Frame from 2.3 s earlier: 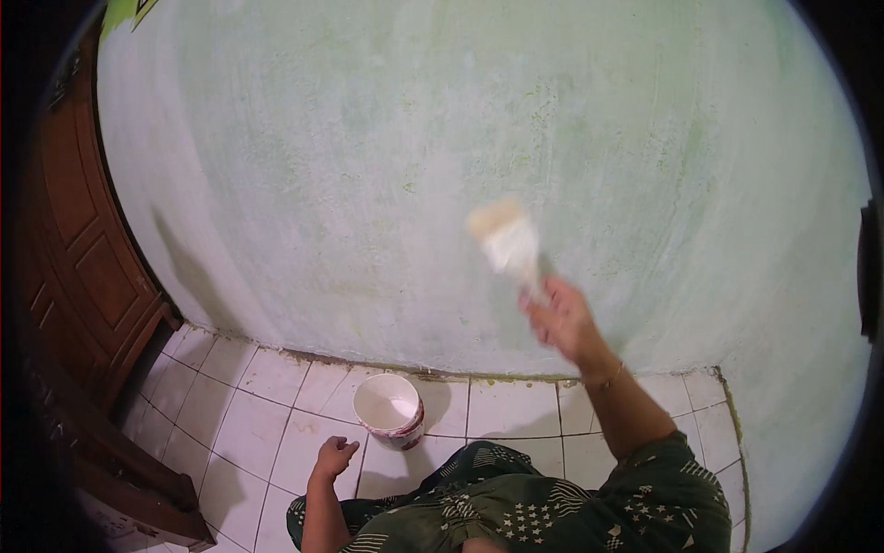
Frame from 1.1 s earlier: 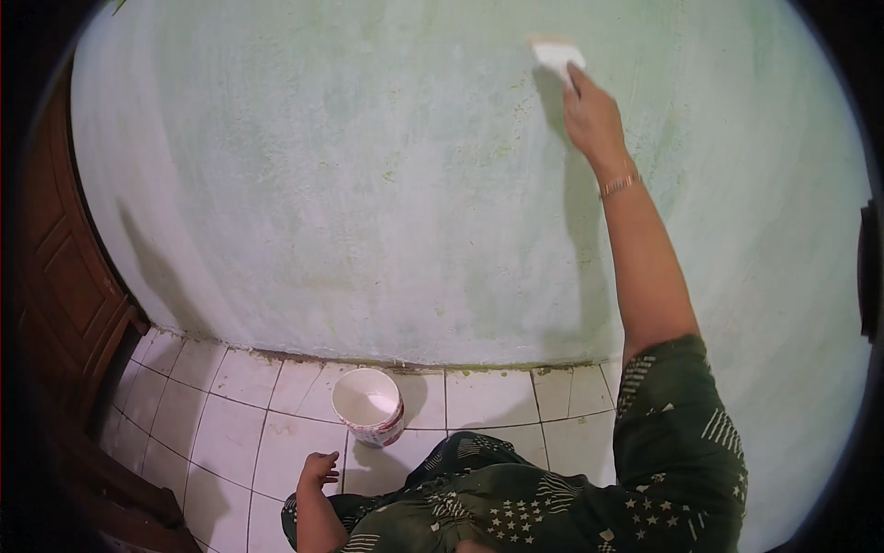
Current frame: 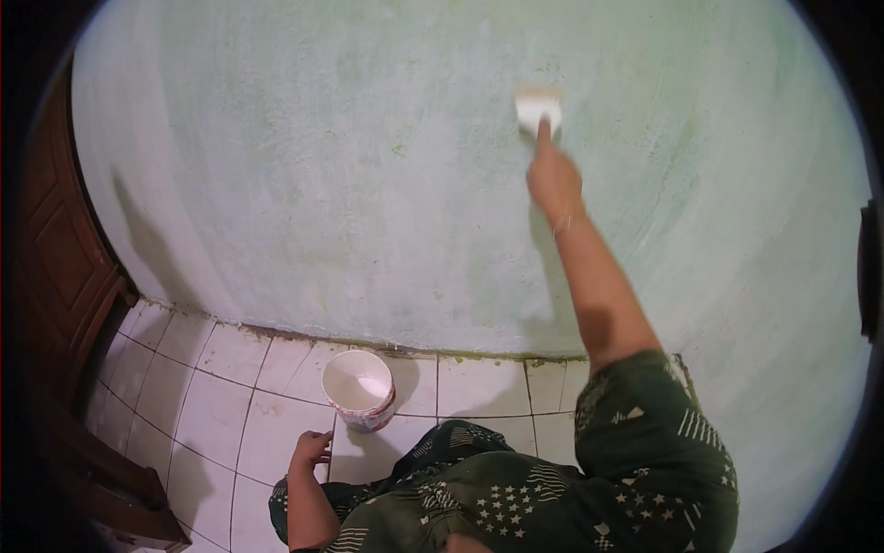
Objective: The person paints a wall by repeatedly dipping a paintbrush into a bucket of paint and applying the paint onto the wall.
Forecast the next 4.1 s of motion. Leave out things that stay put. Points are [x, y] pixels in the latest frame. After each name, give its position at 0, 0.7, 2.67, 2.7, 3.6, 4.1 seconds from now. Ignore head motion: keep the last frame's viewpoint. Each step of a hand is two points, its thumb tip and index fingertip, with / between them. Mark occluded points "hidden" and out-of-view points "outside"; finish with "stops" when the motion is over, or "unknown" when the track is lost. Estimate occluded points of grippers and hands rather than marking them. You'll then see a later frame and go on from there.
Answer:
white paintbrush: [540, 115] [528, 58] [451, 261] [447, 256] [441, 198] [462, 200]
right hand: [548, 160]/[552, 125] [532, 100]/[537, 67] [464, 285]/[463, 254] [462, 273]/[460, 241] [458, 241]/[455, 201] [471, 245]/[472, 207]

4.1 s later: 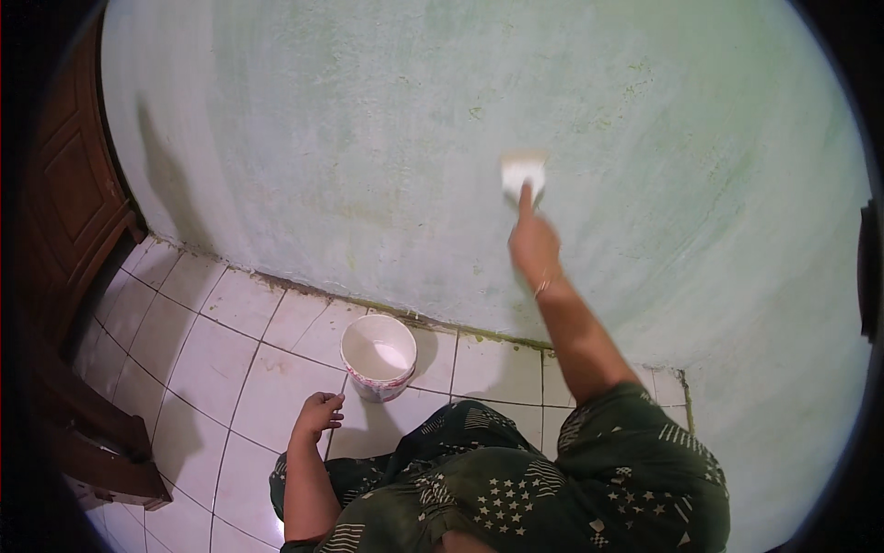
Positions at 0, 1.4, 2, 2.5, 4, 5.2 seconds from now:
white paintbrush: [524, 177] [450, 316] [378, 340] [364, 353] [409, 357] [405, 359]
left hand: [340, 397]/[336, 401] [322, 397]/[321, 400] [261, 450]/[253, 460] [310, 482]/[273, 494] [302, 489]/[268, 494] [299, 491]/[266, 494]
right hand: [525, 224]/[532, 185] [471, 343]/[476, 333] [405, 337]/[408, 337] [375, 349]/[378, 349] [436, 367]/[436, 372] [432, 377]/[434, 370]

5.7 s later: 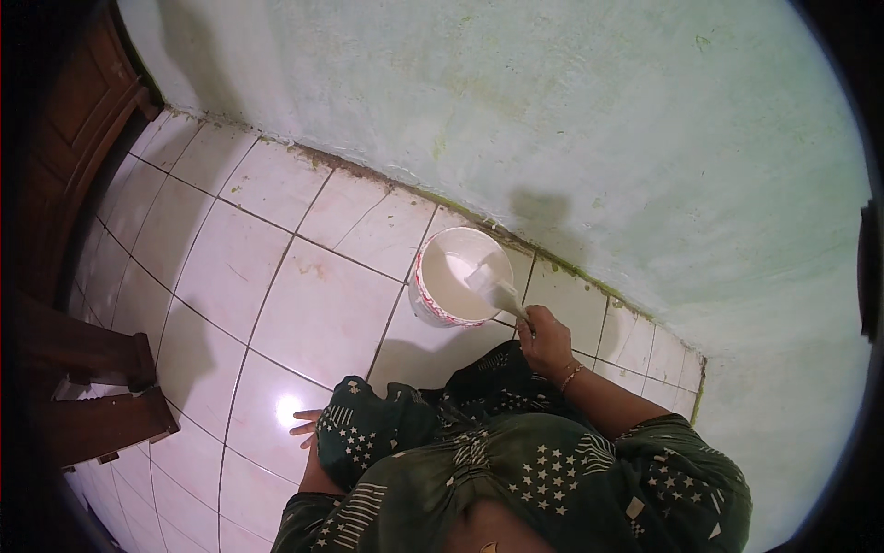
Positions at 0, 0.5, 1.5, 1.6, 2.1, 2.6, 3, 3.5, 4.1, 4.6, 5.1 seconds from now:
white paintbrush: [496, 289] [498, 292] [503, 288] [500, 292] [516, 282] [519, 261] [487, 213] [552, 137] [497, 151] [424, 183] [447, 73]
right hand: [523, 322]/[528, 315] [522, 323]/[531, 323] [525, 319]/[536, 322] [523, 320]/[534, 324] [522, 319]/[527, 335] [515, 297]/[517, 314] [494, 231]/[506, 238] [558, 174]/[567, 170] [516, 161]/[518, 159] [441, 190]/[444, 186] [477, 100]/[484, 98]

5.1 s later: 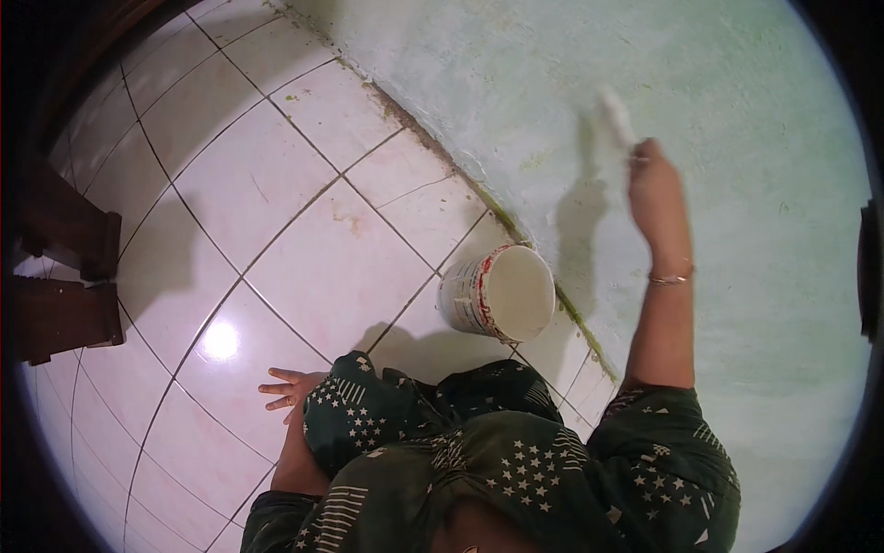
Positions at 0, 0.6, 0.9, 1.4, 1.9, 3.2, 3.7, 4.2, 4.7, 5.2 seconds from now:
white paintbrush: [619, 123] [636, 139] [576, 189] [717, 178] [602, 221] [588, 105] [574, 100] [669, 104] [786, 78] [713, 118]
right hand: [633, 162]/[634, 161] [657, 163]/[657, 156] [593, 213]/[595, 216] [729, 222]/[726, 206] [618, 240]/[615, 242] [609, 125]/[609, 129] [592, 108]/[597, 112] [698, 134]/[690, 131] [817, 97]/[809, 84] [688, 142]/[706, 139]

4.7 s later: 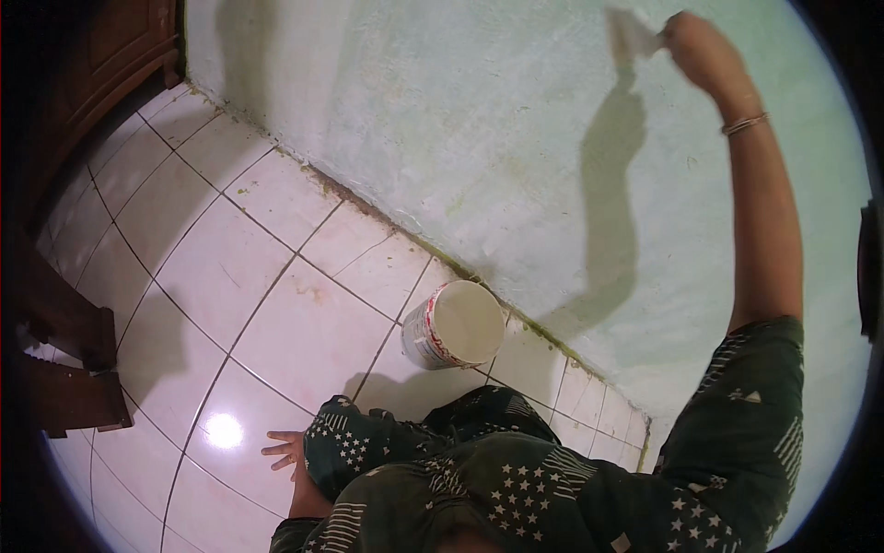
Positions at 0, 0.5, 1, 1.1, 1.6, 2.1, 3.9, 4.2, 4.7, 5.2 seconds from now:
white paintbrush: [639, 35] [583, 107] [625, 93] [702, 48] [573, 181] [726, 0] [592, 136] [640, 174] [723, 4] [566, 54]
right hand: [675, 35]/[666, 27] [565, 139]/[584, 129] [651, 99]/[649, 101] [720, 64]/[719, 67] [573, 218]/[582, 197] [727, 31]/[724, 23] [656, 202]/[633, 170] [702, 201]/[698, 195] [733, 47]/[735, 25] [540, 102]/[541, 92]

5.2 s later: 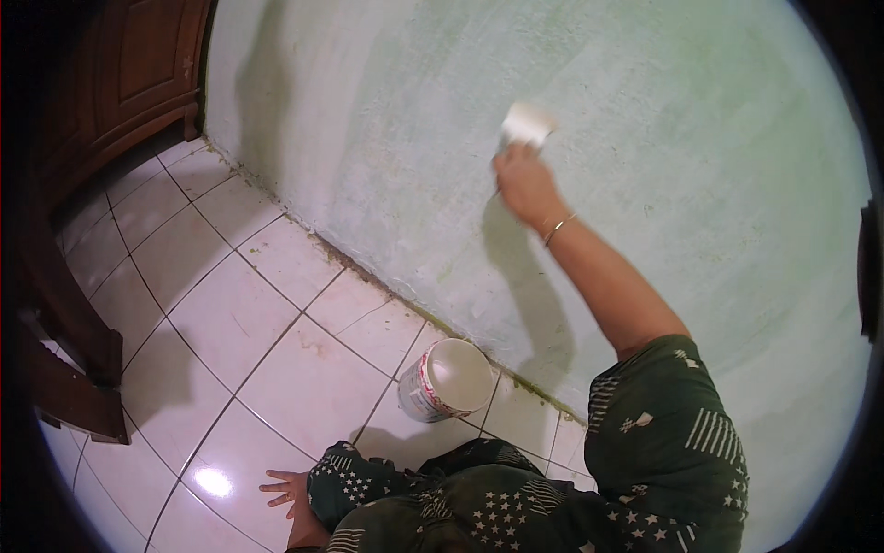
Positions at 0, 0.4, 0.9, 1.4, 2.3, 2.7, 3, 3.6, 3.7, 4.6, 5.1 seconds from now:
white paintbrush: [526, 130] [527, 111] [537, 54] [545, 18] outside [471, 132] [424, 247] [646, 20] [588, 72] [455, 180] [387, 229]
right hand: [506, 175]/[507, 166] [533, 95]/[528, 91] [507, 93]/[506, 86] outside outside [449, 183]/[452, 170] [432, 251]/[433, 252] [639, 36]/[637, 30] [568, 102]/[573, 98] [470, 196]/[462, 187] [389, 233]/[389, 231]

